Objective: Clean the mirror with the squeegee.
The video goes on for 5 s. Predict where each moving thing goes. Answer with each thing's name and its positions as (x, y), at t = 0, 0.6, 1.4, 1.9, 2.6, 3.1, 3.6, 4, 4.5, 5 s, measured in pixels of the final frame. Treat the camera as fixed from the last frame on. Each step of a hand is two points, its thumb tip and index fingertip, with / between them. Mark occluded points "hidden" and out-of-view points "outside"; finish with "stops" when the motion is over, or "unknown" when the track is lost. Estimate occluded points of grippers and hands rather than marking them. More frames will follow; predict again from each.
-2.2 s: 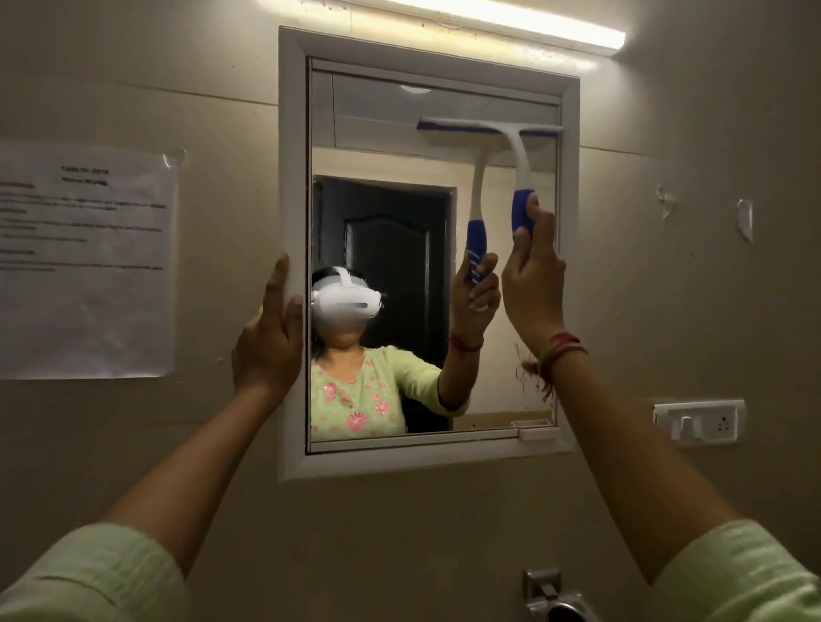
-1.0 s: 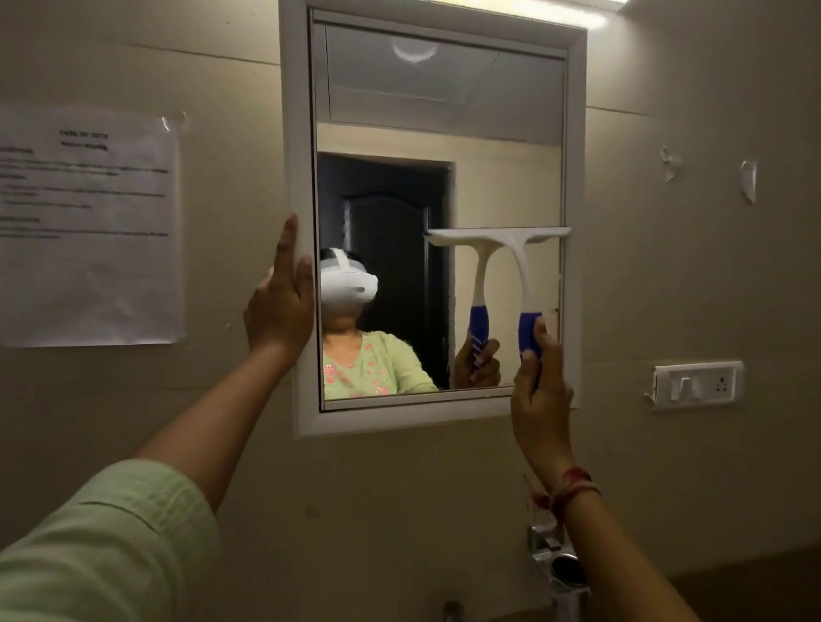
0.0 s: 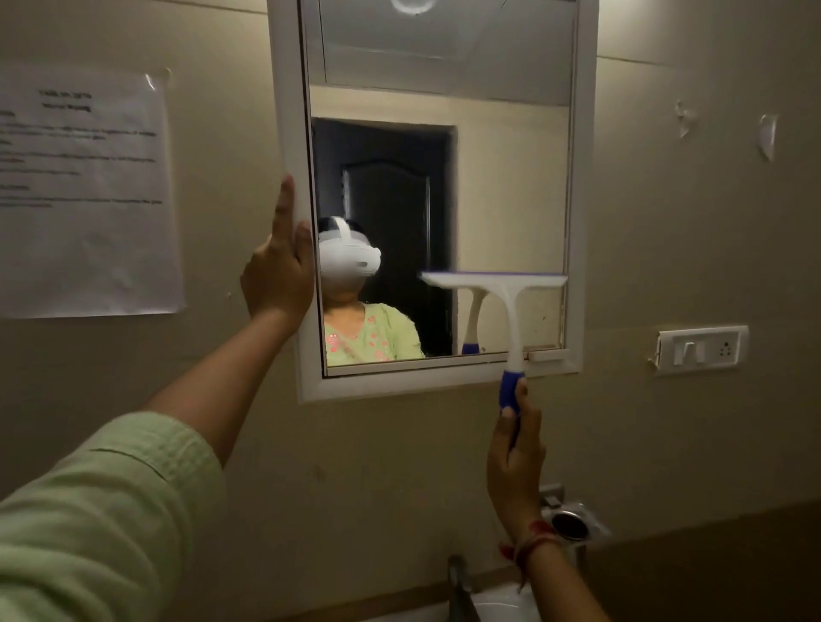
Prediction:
white and blue squeegee: (516, 348) (512, 384) (518, 359) (523, 387) (524, 406) (522, 404) (521, 397) (523, 414) (540, 370) (502, 190)
right hand: (504, 408)/(509, 377) (497, 451)/(513, 413) (495, 432)/(512, 392) (502, 459)/(518, 420) (508, 480)/(525, 437) (501, 475)/(519, 436) (499, 467)/(519, 428) (508, 485)/(530, 445) (523, 447)/(552, 413) (483, 277)/(510, 228)

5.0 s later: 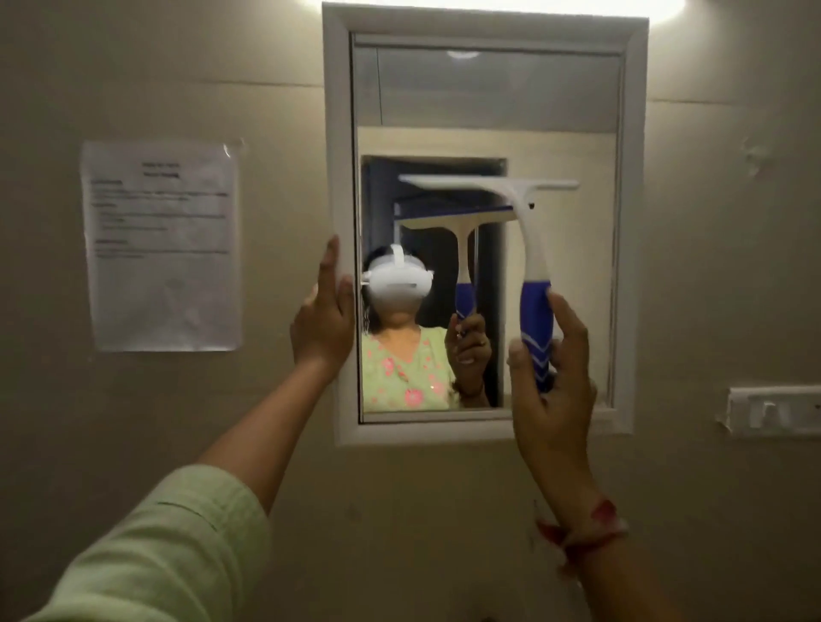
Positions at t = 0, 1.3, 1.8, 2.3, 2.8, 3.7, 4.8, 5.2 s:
white and blue squeegee: (536, 259) (451, 98) (451, 121) (452, 180) (448, 248) (444, 365) (443, 467) (447, 499)
right hand: (515, 343)/(543, 298) (442, 162)/(468, 114) (438, 188)/(468, 138) (434, 251)/(467, 204) (430, 319)/(463, 278) (425, 441)/(449, 399) (420, 545)/(442, 500) (422, 582)/(444, 536)

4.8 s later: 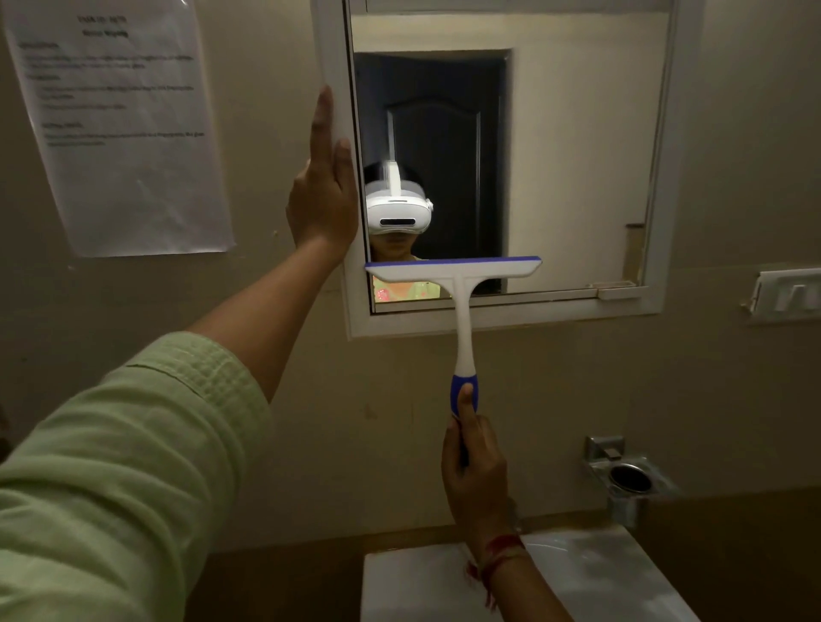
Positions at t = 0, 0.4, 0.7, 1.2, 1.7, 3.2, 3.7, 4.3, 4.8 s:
white and blue squeegee: (464, 349) (468, 383) (516, 308) outside outside outside (568, 34) (559, 139) (547, 218)
left hand: (341, 141)/(314, 101) (335, 139)/(307, 101) (335, 136)/(310, 95) (340, 137)/(318, 84) (342, 143)/(317, 95) (342, 140)/(318, 89) (339, 141)/(315, 95) stops
right hand: (444, 425)/(466, 378) (446, 460)/(467, 416) (488, 397)/(520, 350) (598, 5)/outside outside (555, 56)/outside (548, 134)/(588, 73) (536, 231)/(574, 177) (524, 299)/(553, 258)

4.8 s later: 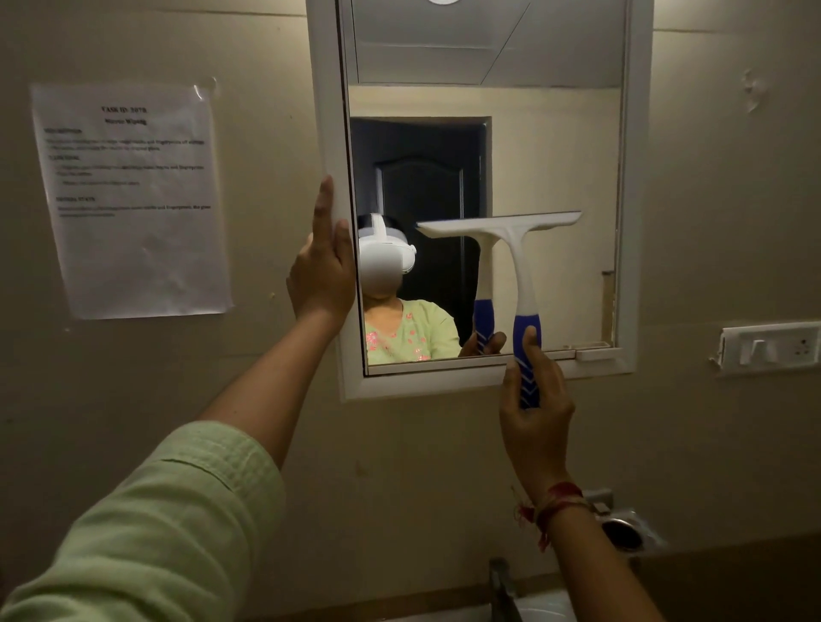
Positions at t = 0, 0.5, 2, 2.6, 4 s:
white and blue squeegee: (526, 292) (520, 339) (560, 355) (597, 49) (598, 43)
right hand: (508, 365)/(532, 327) (500, 414)/(517, 379) (530, 436)/(568, 397) (586, 122)/(612, 88) (586, 107)/(608, 76)

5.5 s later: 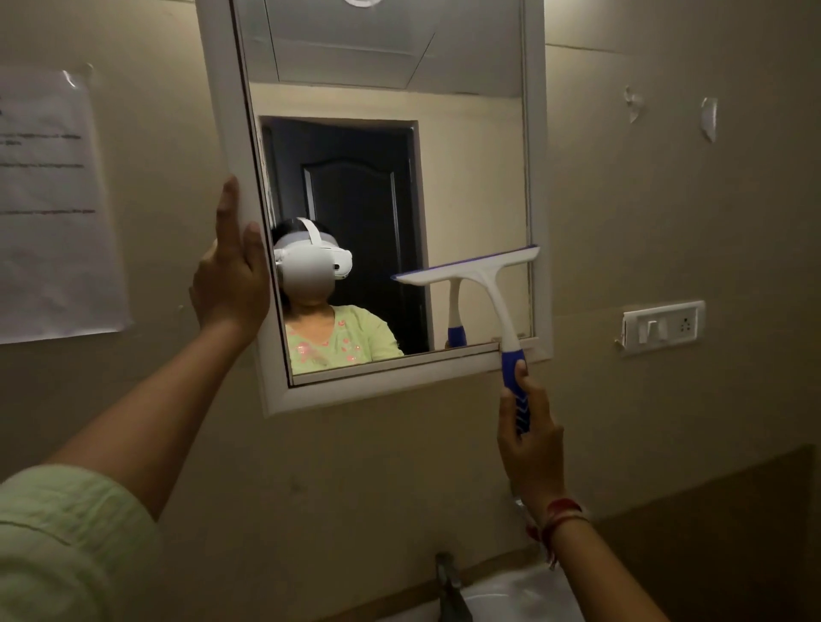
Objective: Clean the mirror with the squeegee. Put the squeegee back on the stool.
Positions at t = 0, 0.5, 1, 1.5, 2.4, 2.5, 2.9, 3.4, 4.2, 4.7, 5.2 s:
white and blue squeegee: (507, 328) (504, 383) (499, 413) (506, 414) (500, 400) (484, 417) (386, 548) outside outside outside outside
left hand: (250, 222)/(224, 178) (249, 223)/(222, 181) (246, 221)/(217, 181) (244, 221)/(216, 182) (245, 303)/(203, 262) (240, 363)/(195, 324) outside/(118, 588) outside outside outside outside
right hand: (502, 397)/(512, 366) (494, 450)/(504, 420) (485, 488)/(502, 450) (495, 498)/(512, 454) (507, 506)/(541, 445) (498, 526)/(518, 456) outside/(431, 586) outside outside outside outside

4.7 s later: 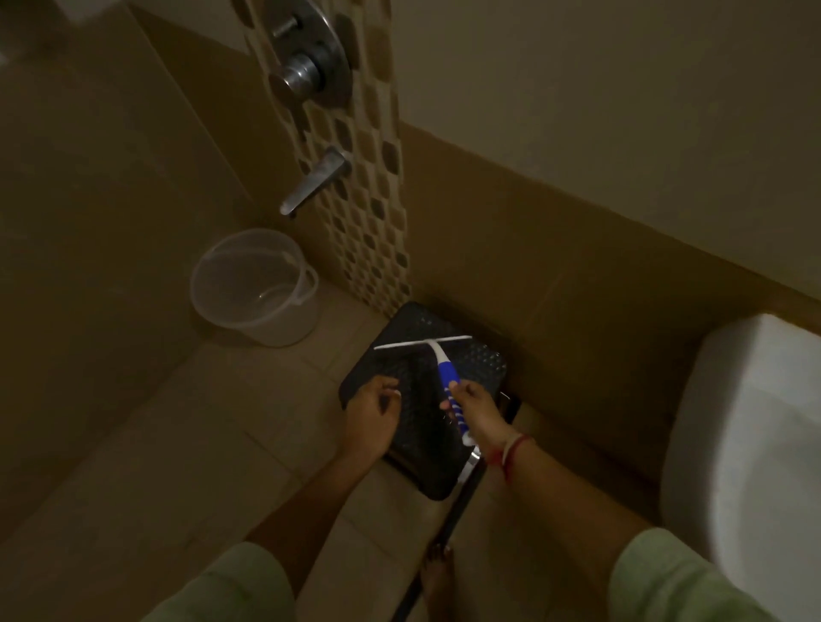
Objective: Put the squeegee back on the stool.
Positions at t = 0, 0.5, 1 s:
white and blue squeegee: (443, 359) (432, 371) (434, 381)
left hand: (394, 393)/(396, 383) (381, 407)/(382, 396) (404, 421)/(405, 414)
right hand: (453, 382)/(446, 388) (433, 401)/(435, 410) (438, 412)/(440, 413)

